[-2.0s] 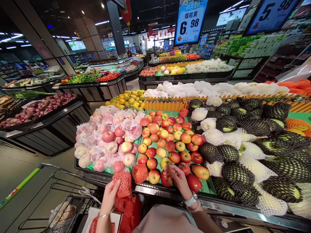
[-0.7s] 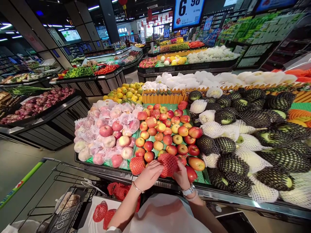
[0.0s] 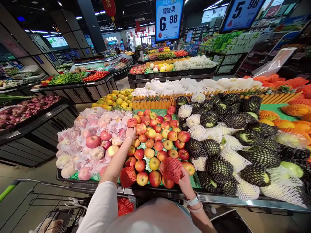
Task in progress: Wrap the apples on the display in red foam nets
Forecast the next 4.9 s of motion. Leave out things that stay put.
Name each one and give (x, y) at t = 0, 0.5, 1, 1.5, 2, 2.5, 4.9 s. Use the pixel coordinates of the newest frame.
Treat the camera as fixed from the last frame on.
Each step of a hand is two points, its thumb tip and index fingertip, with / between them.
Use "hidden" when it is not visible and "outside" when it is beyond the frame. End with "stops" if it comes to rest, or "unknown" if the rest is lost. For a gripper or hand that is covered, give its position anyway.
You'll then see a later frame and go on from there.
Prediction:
red foam net: (172, 169) (171, 164) (159, 165) (146, 167) (144, 168) (141, 169) (132, 136)
red-yellow apple: (131, 134) (130, 134) (128, 156) (139, 166) (145, 168) (143, 167) (132, 134)
left hand: (137, 136)/(135, 129) (132, 138)/(128, 130) (120, 152)/(128, 150) (141, 165)/(141, 159) (137, 164)/(143, 162) (134, 164)/(145, 162) (137, 140)/(129, 131)

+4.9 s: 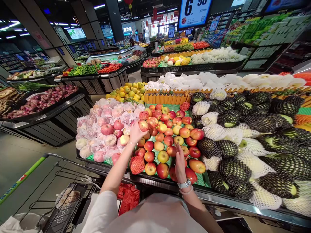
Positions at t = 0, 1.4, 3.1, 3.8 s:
right hand: (178, 154)/(177, 145) (179, 159)/(178, 155) (180, 159)/(178, 156) (155, 170)/(150, 171)

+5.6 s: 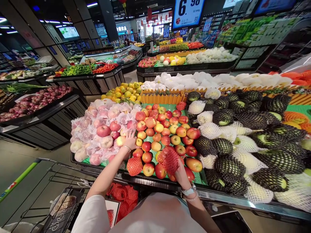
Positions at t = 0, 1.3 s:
red foam net: (169, 160) (150, 159)
red-yellow apple: (138, 142) (148, 159)
right hand: (170, 166)/(169, 156) (154, 166)/(148, 157)

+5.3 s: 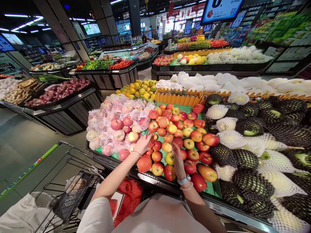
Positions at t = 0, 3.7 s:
left hand: (150, 147)/(151, 134) (152, 177)/(153, 176)
right hand: (172, 150)/(168, 145) (160, 174)/(158, 167)

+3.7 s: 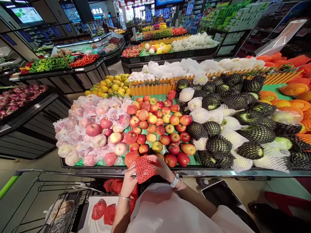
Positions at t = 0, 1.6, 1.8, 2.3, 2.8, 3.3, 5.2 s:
red foam net: (144, 168) (144, 157) (145, 158) (148, 156) (146, 156) (148, 157) (142, 146)
green-yellow apple: (157, 147) hidden (155, 151) (153, 154) (150, 156) (149, 157) (143, 146)
left hand: (142, 173)/(143, 171) (141, 164)/(141, 160) (144, 166)/(143, 161) (146, 165)/(144, 153) (137, 165)/(135, 151) (144, 160)/(143, 148) (136, 144)/(141, 141)

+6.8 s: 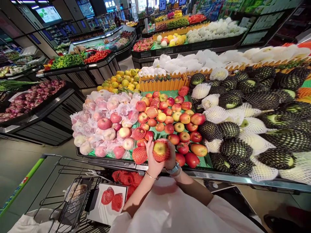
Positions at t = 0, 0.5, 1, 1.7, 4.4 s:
red foam net: (161, 153) (164, 153) (159, 141) (159, 133) (157, 133)
green-yellow apple: (161, 150) (164, 150) (159, 140) (159, 133) (157, 133)
left hand: (169, 159)/(153, 142) (171, 153)/(163, 142) (154, 135)/(155, 134) (162, 137)/(160, 128) (138, 166)/(139, 163)

